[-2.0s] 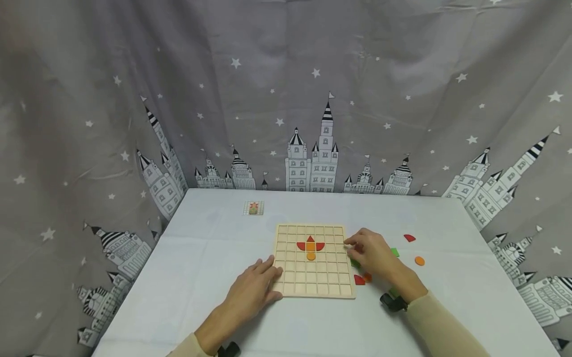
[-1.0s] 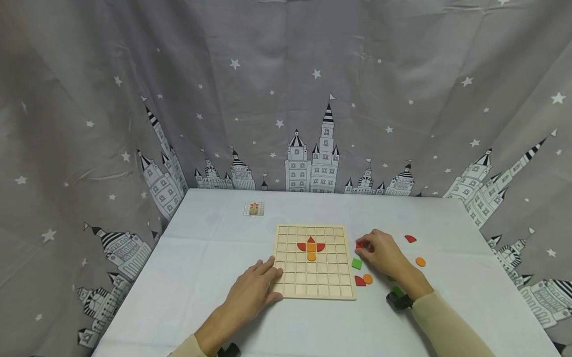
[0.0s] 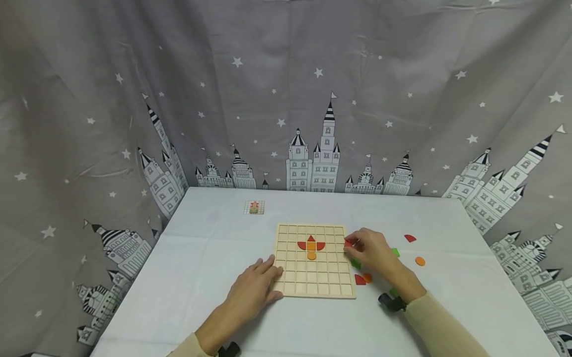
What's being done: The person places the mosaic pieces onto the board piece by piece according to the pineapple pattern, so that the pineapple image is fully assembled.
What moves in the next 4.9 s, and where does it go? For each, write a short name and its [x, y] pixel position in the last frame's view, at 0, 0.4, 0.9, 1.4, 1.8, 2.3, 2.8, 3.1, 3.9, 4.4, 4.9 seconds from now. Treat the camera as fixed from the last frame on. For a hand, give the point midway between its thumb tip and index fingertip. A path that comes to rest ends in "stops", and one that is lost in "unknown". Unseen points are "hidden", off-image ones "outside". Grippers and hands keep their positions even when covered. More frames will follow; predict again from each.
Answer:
red quarter-circle mosaic piece: [349, 245] [335, 248] [326, 251] [321, 252] [321, 252] stops
right hand: [334, 245] [321, 250] [311, 252] [308, 253] [307, 253] [308, 255] [310, 260] [313, 261] [337, 270] [346, 280] [345, 281]

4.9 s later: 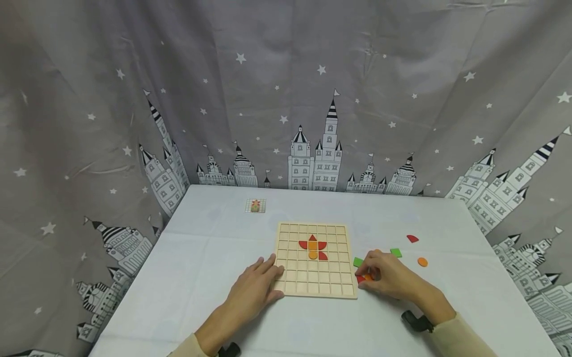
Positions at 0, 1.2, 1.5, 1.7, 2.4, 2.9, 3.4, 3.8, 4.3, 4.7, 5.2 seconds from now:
red quarter-circle mosaic piece: [361, 279] [354, 261] [343, 255] [335, 253] [308, 254] [302, 253] stops
right hand: [346, 281] [340, 264] [330, 255] [322, 252] [296, 250] [291, 249] [290, 255] [291, 254] [305, 252] [322, 251] [345, 253]

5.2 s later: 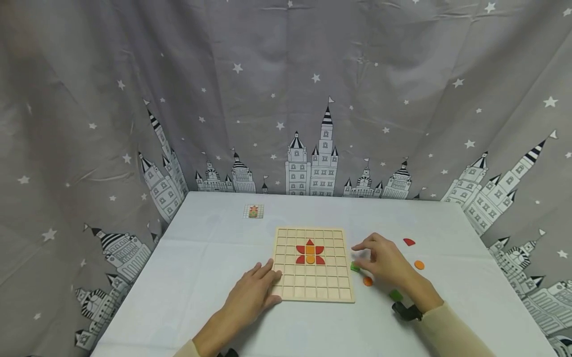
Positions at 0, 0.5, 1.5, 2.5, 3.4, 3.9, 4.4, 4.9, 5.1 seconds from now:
green square mosaic piece: [392, 256] [392, 256] [395, 256] [383, 256] [324, 266] [311, 268] stops
right hand: [342, 256] [364, 262] [378, 257] [367, 257] [312, 267] [300, 273] [296, 272] [307, 268] [318, 264]

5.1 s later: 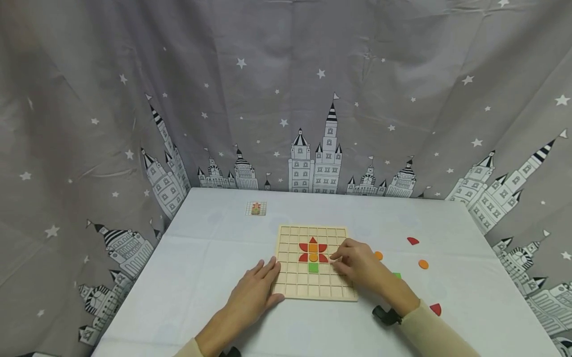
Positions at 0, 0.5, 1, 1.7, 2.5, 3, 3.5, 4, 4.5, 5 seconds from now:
orange round mosaic piece: [378, 256] [378, 256] [378, 256] [376, 253] [344, 260] [328, 266] [324, 267] stops
right hand: [322, 262] [352, 249] [362, 254] [359, 254] [331, 262] [316, 271] [312, 270] [311, 270] [322, 266] [360, 262]

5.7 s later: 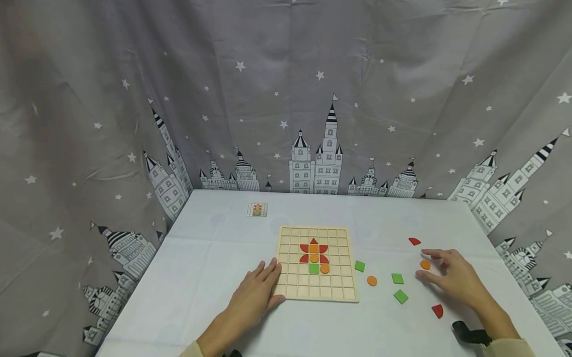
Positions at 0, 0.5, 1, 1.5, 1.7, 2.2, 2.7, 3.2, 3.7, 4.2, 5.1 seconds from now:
orange round mosaic piece: [425, 265] [424, 265] [421, 265] [409, 260] [400, 259] [373, 261] [348, 262] [324, 266] [310, 269] [305, 267] [303, 267]
right hand: [408, 262] [410, 265] [408, 265] [395, 262] [386, 261] [359, 262] [335, 261] [312, 266] [298, 270] [293, 270] [292, 270]

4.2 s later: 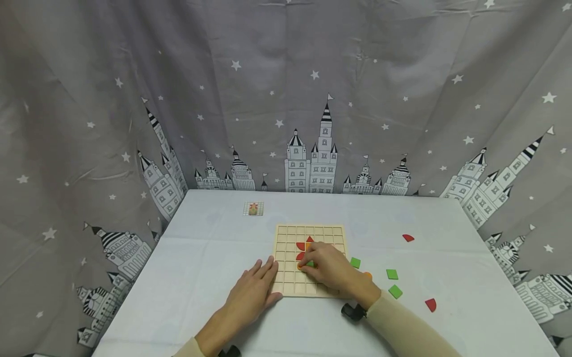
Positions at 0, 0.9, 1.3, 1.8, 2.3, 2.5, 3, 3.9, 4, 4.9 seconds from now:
orange round mosaic piece: [367, 276] [367, 276] [367, 276] [367, 276] [367, 276] [367, 276] [369, 277] [367, 278] [366, 277] [340, 272]
right hand: [290, 268] [289, 268] [296, 265] [316, 262] [342, 271] [348, 275] [353, 279] [354, 278] [353, 278] [327, 272]

